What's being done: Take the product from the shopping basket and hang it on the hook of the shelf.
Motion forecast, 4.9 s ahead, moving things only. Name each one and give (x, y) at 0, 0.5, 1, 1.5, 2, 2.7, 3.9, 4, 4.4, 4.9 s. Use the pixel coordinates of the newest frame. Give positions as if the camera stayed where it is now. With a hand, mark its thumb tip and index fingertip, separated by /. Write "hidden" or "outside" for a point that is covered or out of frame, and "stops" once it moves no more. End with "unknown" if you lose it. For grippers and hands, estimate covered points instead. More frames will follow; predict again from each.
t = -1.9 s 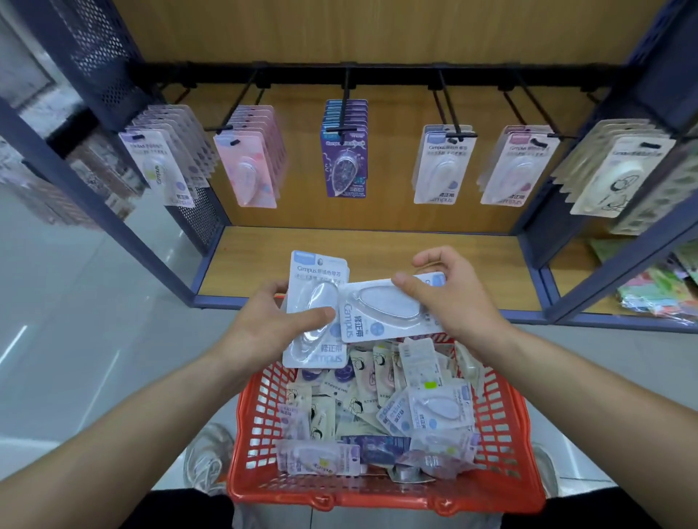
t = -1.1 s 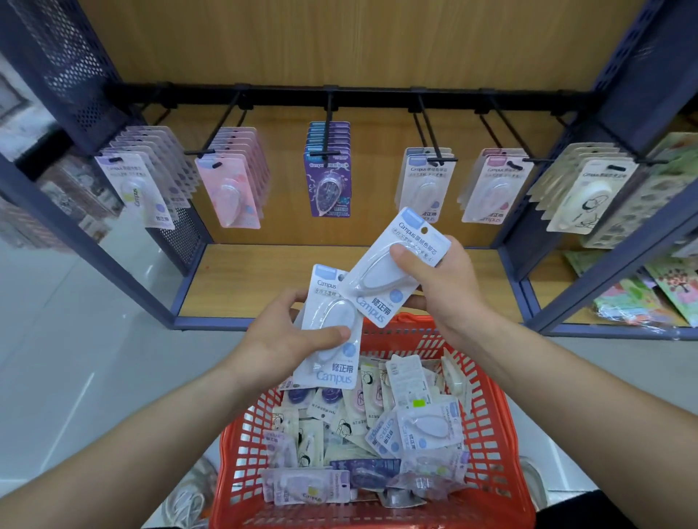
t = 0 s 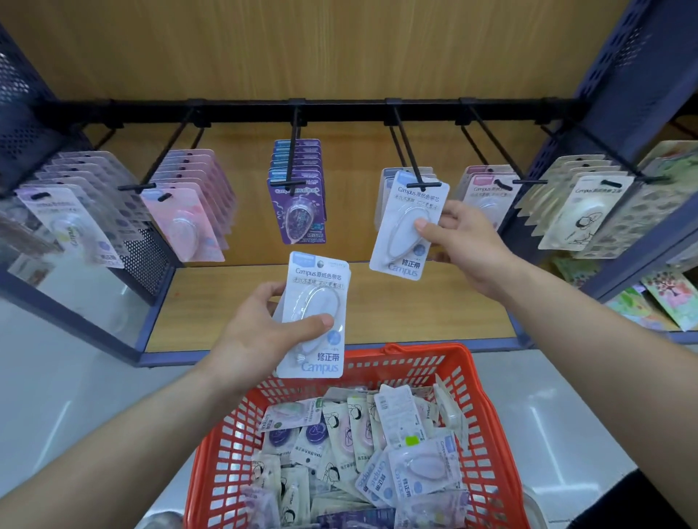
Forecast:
blue-and-white Campus correction tape pack: (409, 227) (413, 221) (418, 216) (418, 216) hidden hidden hidden hidden hidden hidden
blue-and-white Campus correction tape pack: (314, 315) (313, 302) (341, 295) (382, 261) (418, 228) (422, 205) hidden hidden hidden hidden
blue-and-white Campus correction tape pack: hidden hidden hidden (333, 274) (336, 279) (381, 257) (409, 216) (419, 227) stops
blue-and-white Campus correction tape pack: hidden hidden hidden (312, 246) (308, 252) (333, 274) (359, 277) (372, 271) (398, 228) (398, 227)
left hand: (331, 320)/(305, 288) (328, 303)/(302, 278) (372, 294)/(328, 271) (335, 265)/(326, 250) (329, 270)/(321, 253) (347, 276)/(331, 250) (358, 278)/(352, 262) (372, 274)/(365, 258) (401, 229)/(396, 212) (402, 226)/(405, 205)
right hand: (415, 221)/(415, 210) (415, 215)/(433, 217) (356, 288)/(364, 283) (389, 259)/(394, 264) (427, 223)/(430, 232) (394, 245)/(397, 239) (424, 221)/(439, 229) (429, 232)/(443, 237) (442, 271)/(450, 267) (445, 275)/(450, 269)

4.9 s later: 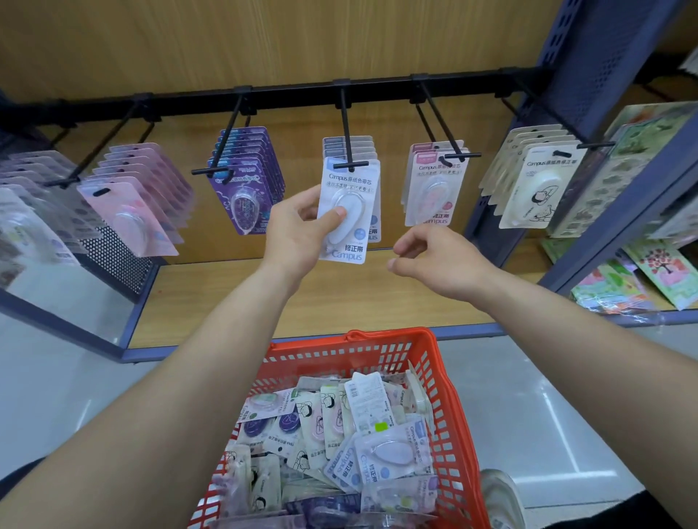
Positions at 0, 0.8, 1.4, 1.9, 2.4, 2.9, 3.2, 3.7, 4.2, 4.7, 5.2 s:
blue-and-white Campus correction tape pack: (347, 212) (364, 213) stops
green-and-white Campus correction tape pack: (268, 405) (268, 405) (276, 403) (281, 428) (262, 403) (292, 420) (285, 425) (260, 411) (277, 423) (273, 402) hidden
cream cartoon pack with white correction tape: (370, 401) (370, 401) (365, 400) (360, 407) (348, 397) (311, 416) (303, 418) (289, 407) (314, 435) (288, 423) (291, 425)
left hand: (340, 209)/(344, 188) (277, 404)/(266, 371) (281, 419)/(266, 393) (287, 437)/(276, 421) (263, 405)/(262, 392) (292, 405)/(294, 397) (299, 408)/(293, 403) (267, 404)/(264, 395) (275, 410)/(280, 402) (296, 416)/(287, 403) (300, 418)/(292, 405)
right hand: (386, 258)/(395, 252) (366, 395)/(374, 375) (362, 409)/(378, 376) (364, 411)/(368, 395) (350, 380)/(349, 379) (314, 395)/(308, 398) (318, 420)/(306, 404) (298, 413)/(302, 398) (318, 422)/(323, 395) (371, 380)/(369, 377) (362, 414)/(370, 386)

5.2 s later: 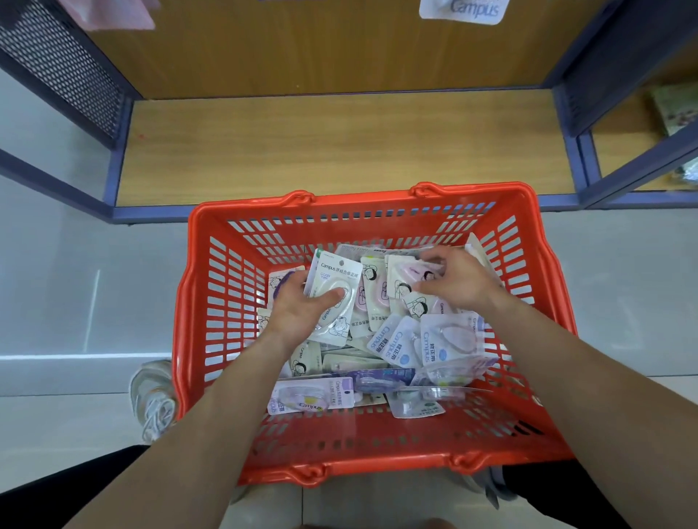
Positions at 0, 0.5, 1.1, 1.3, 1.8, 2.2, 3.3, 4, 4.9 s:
green-and-white Campus correction tape pack: hidden hidden hidden hidden hidden hidden (138, 43) (328, 139) (331, 149)
cream cartoon pack with white correction tape: (332, 297) (328, 296) (322, 293) (314, 284) (293, 288) (281, 374) (208, 211) (284, 271) (324, 290)
cream cartoon pack with pink correction tape: (412, 277) (401, 280) (386, 282) (392, 260) (469, 226) (462, 269) (418, 192) (414, 306) (451, 205)
cream cartoon pack with pink correction tape: hidden (411, 308) (408, 313) (405, 309) (493, 379) (451, 443) (481, 301) hidden (464, 368)
left hand: (343, 289)/(331, 275) (338, 287)/(329, 276) (332, 283)/(324, 274) (325, 275)/(317, 265) (330, 264)/(301, 226) (330, 326)/(275, 273) (233, 153)/(218, 132) (336, 288)/(319, 206) (376, 251)/(372, 209)
right hand: (413, 287)/(419, 259) (393, 291)/(404, 257) (375, 286)/(399, 266) (383, 264)/(395, 250) (473, 150)/(429, 227) (509, 218)/(438, 229) (468, 224)/(437, 178) (455, 293)/(458, 145) (495, 142)/(493, 116)

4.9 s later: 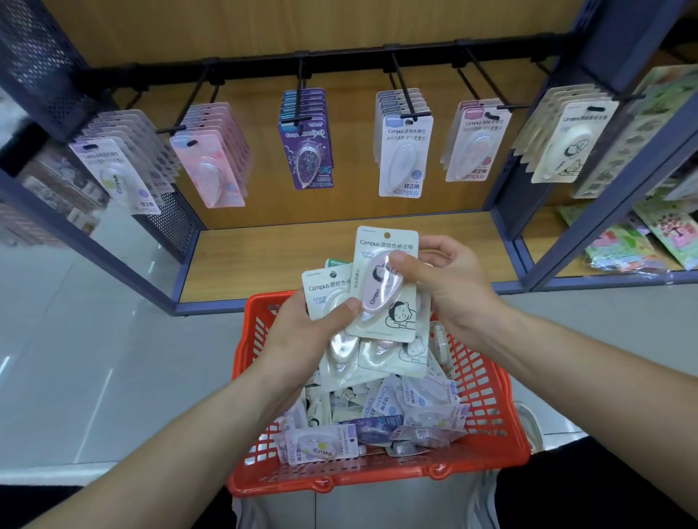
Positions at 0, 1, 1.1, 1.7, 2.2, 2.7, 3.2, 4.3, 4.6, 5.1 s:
green-and-white Campus correction tape pack: (335, 264) hidden hidden hidden hidden hidden hidden hidden hidden outside
cream cartoon pack with white correction tape: (333, 324) (304, 275) (299, 273) (313, 275) (262, 248) (228, 218) (110, 6) outside outside outside
cream cartoon pack with pink correction tape: (384, 284) (343, 291) (338, 290) (342, 299) (304, 267) (272, 236) (229, 101) outside outside outside
cream cartoon pack with pink correction tape: (395, 353) (399, 351) (390, 352) (389, 292) (338, 249) (260, 253) hidden outside hidden hidden
left hand: (354, 304)/(353, 288) (348, 280)/(350, 271) (345, 278)/(346, 270) (363, 293)/(347, 274) (325, 254)/(299, 240) (296, 231)/(261, 200) (223, 59)/(196, 22) outside outside outside
right hand: (390, 261)/(403, 248) (352, 309)/(357, 269) (366, 332)/(354, 277) (381, 258)/(388, 255) (352, 258)/(352, 237) (310, 247)/(318, 224) (312, 72)/(317, 56) outside outside outside

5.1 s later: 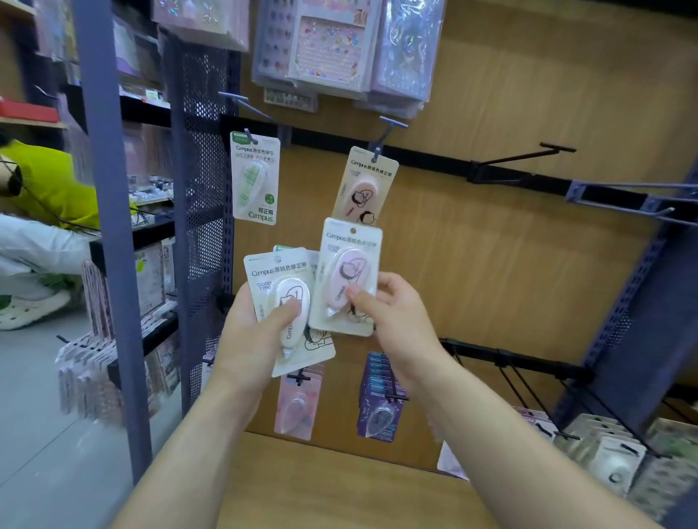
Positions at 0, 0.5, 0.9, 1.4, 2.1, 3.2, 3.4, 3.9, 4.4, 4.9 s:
green-and-white Campus correction tape pack: (310, 262) (314, 267) (319, 279) (339, 365) (499, 473) (530, 490) (529, 488) (524, 483) (491, 494) (406, 469)
cream cartoon pack with white correction tape: (287, 311) (285, 302) (291, 308) (375, 363) (618, 512) (631, 491) (629, 487) (594, 450) (600, 456) (600, 456)
cream cartoon pack with pink correction tape: (346, 277) (377, 195) (376, 199) stops
left hand: (294, 302)/(291, 277) (289, 296)/(281, 272) (298, 303)/(277, 271) (396, 362)/(357, 332) (499, 482)/(485, 453) (529, 500)/(516, 471) (528, 498)/(516, 470) (522, 492)/(511, 465) (490, 505)/(472, 480) (386, 476)/(374, 450)
right hand: (347, 288)/(354, 282) (379, 200)/(388, 191) (378, 210)/(402, 206) (381, 358)/(391, 342) (619, 507)/(621, 500) (645, 494)/(641, 478) (644, 490)/(641, 475) (595, 475)/(610, 470) (507, 493)/(504, 479) (418, 465)/(418, 446)

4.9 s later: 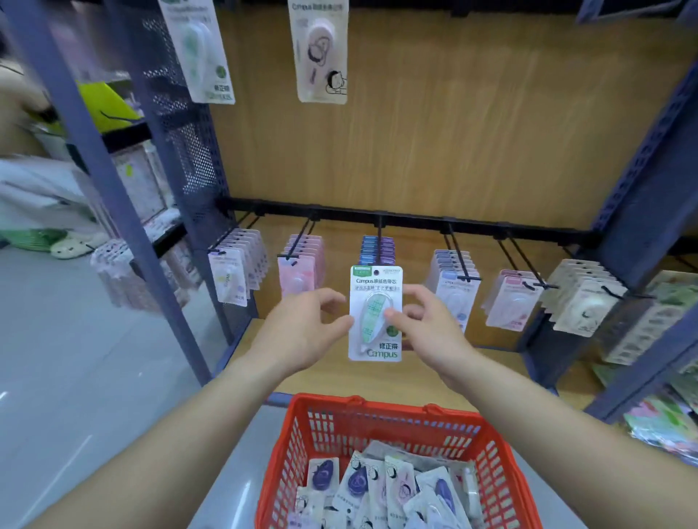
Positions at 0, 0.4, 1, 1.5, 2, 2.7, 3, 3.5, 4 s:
green-and-white Campus correction tape pack: (375, 313) (383, 170) (204, 47) (178, 37) (194, 46) hidden hidden hidden hidden
left hand: (353, 316)/(347, 301) (281, 215)/(263, 179) (161, 178)/(138, 140) (126, 182)/(102, 148) (125, 179)/(104, 149) (315, 397)/(300, 372) (338, 515)/(321, 486) (377, 480)/(350, 462) (378, 487)/(362, 472)
right hand: (386, 310)/(386, 295) (397, 161)/(400, 138) (210, 29)/(213, 20) (179, 16)/(187, 13) (197, 28)/(213, 39) (363, 382)/(382, 359) (398, 482)/(412, 464) (393, 491)/(408, 468) (398, 491)/(401, 470)

